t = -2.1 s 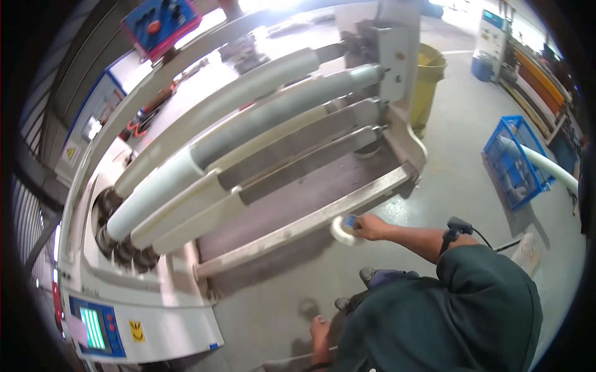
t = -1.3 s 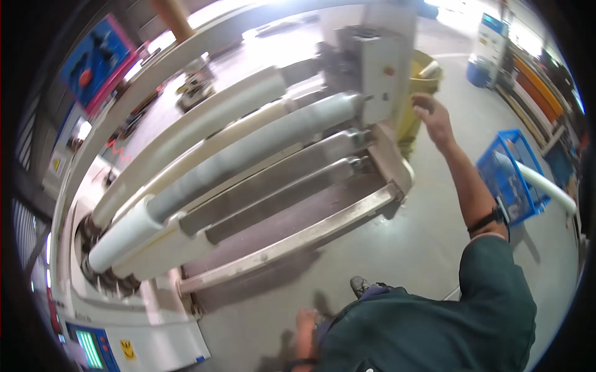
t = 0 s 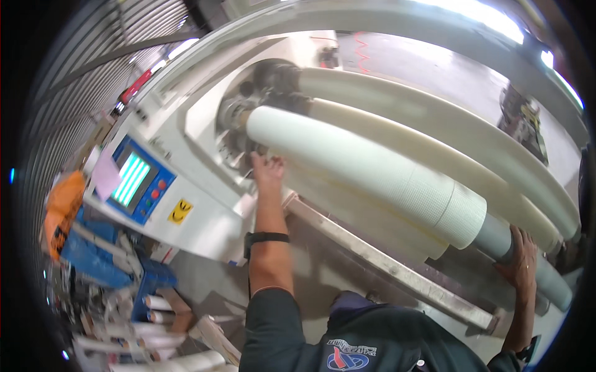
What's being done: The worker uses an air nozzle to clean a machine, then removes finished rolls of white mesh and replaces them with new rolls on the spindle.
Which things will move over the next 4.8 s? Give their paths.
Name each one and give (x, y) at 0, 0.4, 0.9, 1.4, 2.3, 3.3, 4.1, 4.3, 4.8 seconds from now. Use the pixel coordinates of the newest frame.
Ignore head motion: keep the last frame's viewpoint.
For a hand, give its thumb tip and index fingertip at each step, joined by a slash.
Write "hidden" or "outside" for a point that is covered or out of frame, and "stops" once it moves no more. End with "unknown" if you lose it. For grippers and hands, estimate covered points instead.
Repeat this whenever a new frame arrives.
long white mesh roll: (368, 169) (393, 180) (419, 196) (463, 222) (521, 262) (559, 301) hidden hidden hidden
gray spindle shaft: (521, 256) (519, 248) (536, 264) (316, 151) (316, 151) (316, 151) (316, 151) (316, 151) hidden
left hand: (251, 154)/(266, 155) (234, 133)/(250, 123) (263, 133)/(274, 130) (304, 148)/(318, 139) (406, 194)/(411, 179) (545, 283)/(540, 267) unknown
right hand: (502, 267)/(515, 226) (496, 258)/(512, 222) (507, 269)/(523, 231) (524, 279)/(542, 251) unknown

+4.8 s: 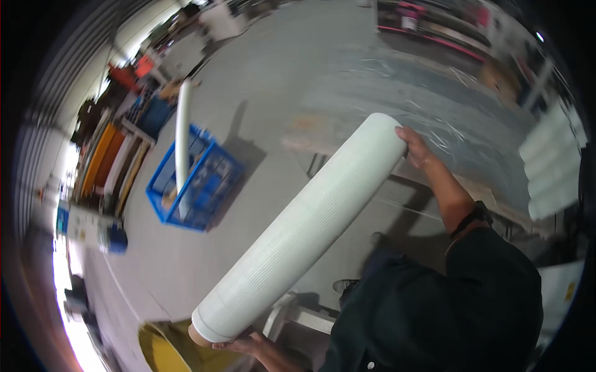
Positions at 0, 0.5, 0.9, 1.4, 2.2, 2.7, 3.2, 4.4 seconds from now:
long white mesh roll: (303, 228) (422, 161) (464, 150) (474, 136) (553, 154) stops
mesh offcut on cardboard core: (202, 333) (418, 150) (471, 85) (495, 56) hidden (552, 91) (524, 104) (227, 279)
left hand: (214, 349)/(210, 320) (345, 192)/(323, 167) (412, 98)/(396, 96) (493, 62)/(480, 57) unknown
right hand: (398, 128)/(385, 130) (518, 146)/(507, 140) (545, 175)/(538, 170) (526, 183)/(520, 178) unknown

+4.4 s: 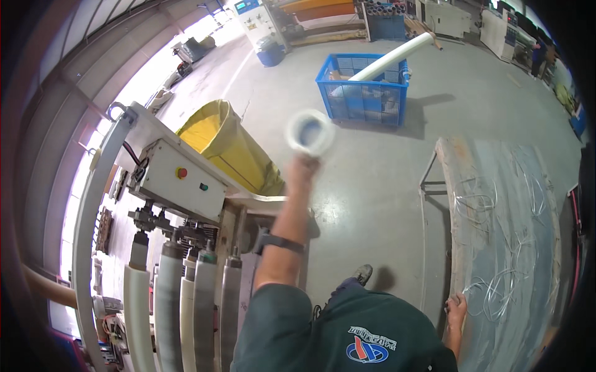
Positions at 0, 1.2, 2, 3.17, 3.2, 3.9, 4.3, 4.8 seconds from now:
left hand: (306, 160)/(308, 158) (474, 332)/(472, 328) outside (517, 366)/(513, 368) (518, 365)/(514, 367) outside unknown

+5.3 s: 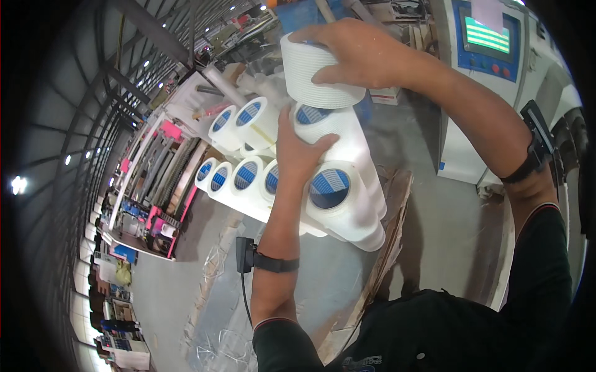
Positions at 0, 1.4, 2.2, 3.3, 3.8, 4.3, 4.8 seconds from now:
short white mesh roll: (321, 73) (297, 120) (304, 134) stops
short white mesh roll: (326, 130) (328, 168) stops
short mesh roll with yellow stripe: (258, 123) (258, 123) (215, 74) (267, 82) stops
short white mesh roll: (226, 127) (226, 127) (226, 127) (226, 127) (222, 120) (194, 32) (224, 34)
left hand: (337, 139)/(292, 106) (308, 174)/(269, 145) (202, 102)/(192, 92) (204, 112)/(188, 99) (215, 125)/(204, 120) (156, 53)/(147, 36) (151, 51)/(152, 23)
right hand: (326, 75)/(301, 36) (294, 145)/(260, 109) (464, 254)/(469, 235) (455, 284)/(460, 269) (457, 289)/(463, 276) (451, 280)/(456, 268) (458, 284)/(463, 273)

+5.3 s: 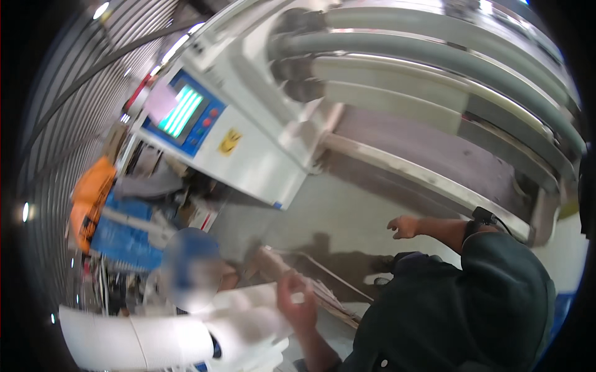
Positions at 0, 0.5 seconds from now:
left hand: (308, 291)/(292, 278) (380, 221)/(373, 214)
right hand: (395, 241)/(389, 230) (475, 219)/(473, 204)

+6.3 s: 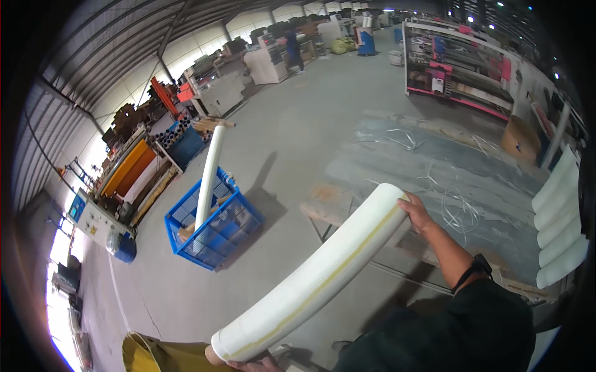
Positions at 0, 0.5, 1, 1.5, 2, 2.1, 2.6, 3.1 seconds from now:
long mesh roll with yellow stripe: (312, 279) (420, 212) (461, 192) (489, 189) (574, 188) (577, 195) hidden hidden
left hand: (236, 362)/(227, 350) (300, 248)/(308, 230) (389, 153)/(391, 149) (502, 133)/(483, 129) (576, 181)/(563, 147) (578, 191)/(568, 151) unknown
right hand: (399, 202)/(391, 196) (500, 204)/(498, 195) (524, 234)/(516, 232) (503, 265)/(498, 263) (530, 259)/(532, 255) (552, 246)/(556, 237) unknown

